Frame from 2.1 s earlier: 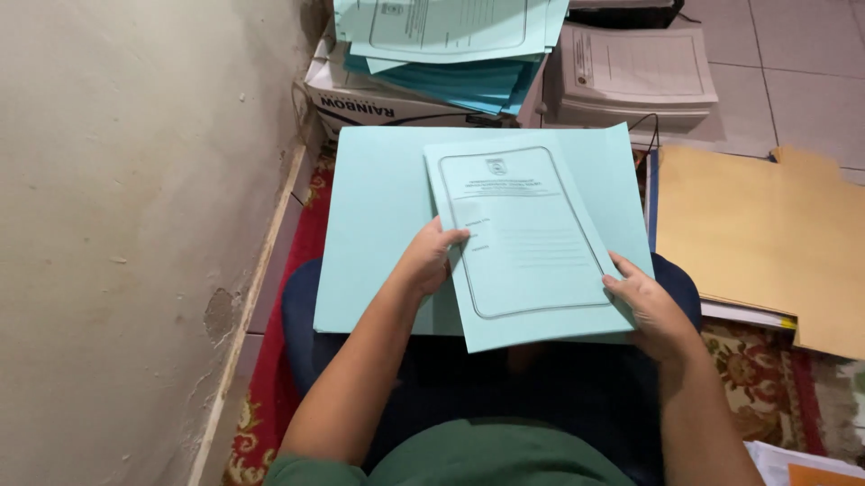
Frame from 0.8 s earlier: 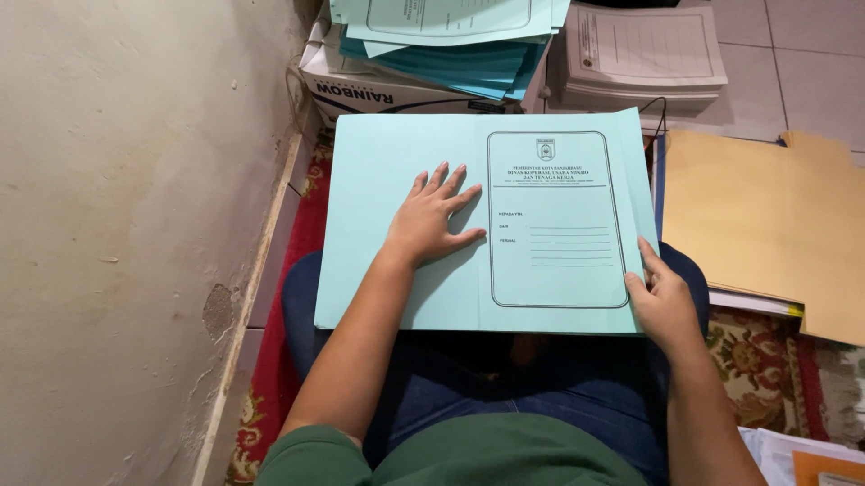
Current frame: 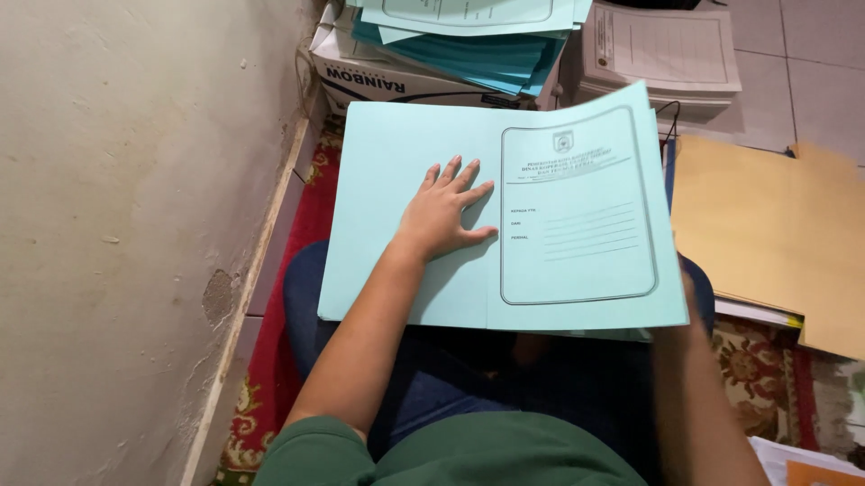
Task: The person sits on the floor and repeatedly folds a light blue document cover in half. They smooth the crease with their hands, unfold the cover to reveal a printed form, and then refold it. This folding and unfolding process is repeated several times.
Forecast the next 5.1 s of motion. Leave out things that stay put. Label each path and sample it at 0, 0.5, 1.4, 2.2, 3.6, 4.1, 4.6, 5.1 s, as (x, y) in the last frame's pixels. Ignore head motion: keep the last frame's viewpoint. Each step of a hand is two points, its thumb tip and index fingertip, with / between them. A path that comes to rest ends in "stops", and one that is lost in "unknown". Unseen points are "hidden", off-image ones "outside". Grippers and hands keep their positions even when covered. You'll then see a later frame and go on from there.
light blue printed folder: (574, 216) (541, 222) (495, 219) (496, 222) (506, 218) (511, 222) (491, 222) (492, 224)
left hand: (495, 232)/(493, 184) (456, 197)/(461, 178) (475, 193)/(478, 157) (467, 193)/(473, 160) (471, 181)/(466, 147) (510, 205)/(509, 173) (489, 188)/(485, 156) (499, 194)/(491, 161)
right hand: (667, 233)/(631, 237) (493, 276)/(501, 255) (484, 217)/(483, 180) (479, 177)/(484, 142) (508, 226)/(532, 193) (547, 258)/(571, 224) (591, 264)/(624, 235) (602, 232)/(616, 198)

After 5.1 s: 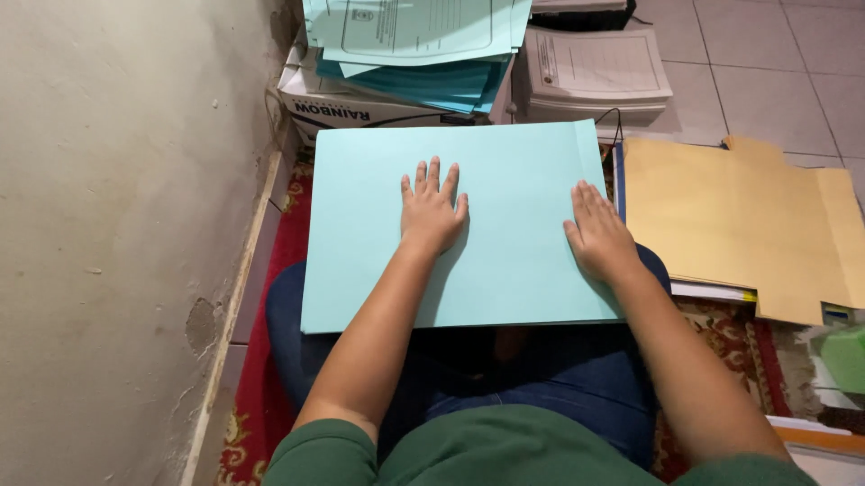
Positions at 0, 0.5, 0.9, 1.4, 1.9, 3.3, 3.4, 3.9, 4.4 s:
light blue printed folder: (462, 225) (462, 210) (466, 215) (466, 203) (467, 200) (365, 210) stops
light blue printed folder: (419, 23) (419, 23) (419, 23) (419, 23) (419, 23) (398, 32) (402, 31) (409, 55) (477, 161)
left hand: (465, 197)/(455, 168) (468, 195)/(456, 167) (469, 196)/(456, 167) (485, 168)/(464, 136) (476, 149)/(458, 119) (410, 143)/(421, 137) (410, 142)/(422, 137) (416, 116)/(404, 107) (413, 189)/(435, 168)
right hand: (564, 223)/(574, 191) (554, 174)/(567, 146) (559, 196)/(571, 164) (558, 215)/(576, 182) (548, 168)/(572, 143) (446, 76)/(444, 54) (445, 67)/(449, 55) (471, 113)/(485, 131) (585, 212)/(593, 182)

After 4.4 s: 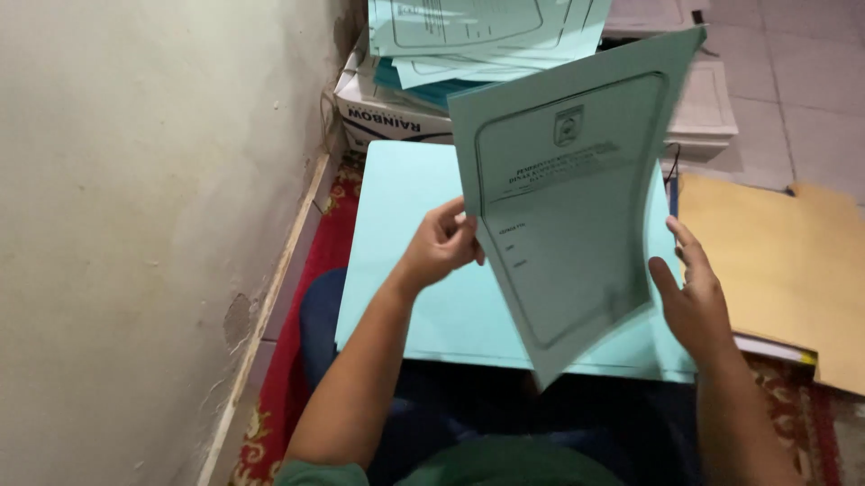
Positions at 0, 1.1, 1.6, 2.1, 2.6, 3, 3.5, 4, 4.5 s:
light blue printed folder: (570, 209) (591, 260) (587, 258) (581, 258) (581, 260) (589, 256) (567, 248) (516, 252) (524, 255)
left hand: (476, 217)/(500, 198) (515, 268)/(511, 217) (511, 267)/(510, 216) (512, 267)/(509, 218) (510, 267)/(510, 219) (511, 265)/(511, 218) (501, 247)/(511, 219) (408, 212)/(424, 183) (526, 233)/(529, 200)
right hand: (655, 260)/(664, 227) (646, 288)/(665, 250) (647, 283)/(664, 253) (625, 295)/(655, 257) (635, 288)/(659, 269) (648, 279)/(654, 261) (566, 273)/(550, 262) (495, 309)/(499, 260) (498, 307)/(503, 271)

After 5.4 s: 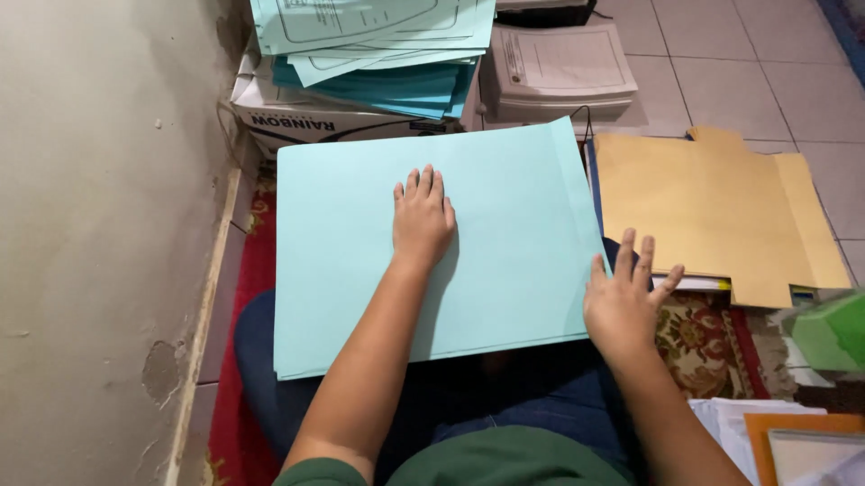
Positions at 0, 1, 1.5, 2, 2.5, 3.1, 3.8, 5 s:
left hand: (447, 199)/(439, 174) (481, 213)/(441, 174) (469, 202)/(440, 172) (410, 190)/(411, 168) (389, 185)/(385, 167) (408, 191)/(416, 185) (449, 202)/(445, 176) (439, 138)/(414, 115)
right hand: (596, 281)/(597, 259) (525, 207)/(551, 173) (530, 186)/(553, 156) (456, 314)/(474, 263) (402, 176)/(411, 137) (535, 226)/(559, 193) (515, 154)/(534, 127) (525, 199)/(549, 169)

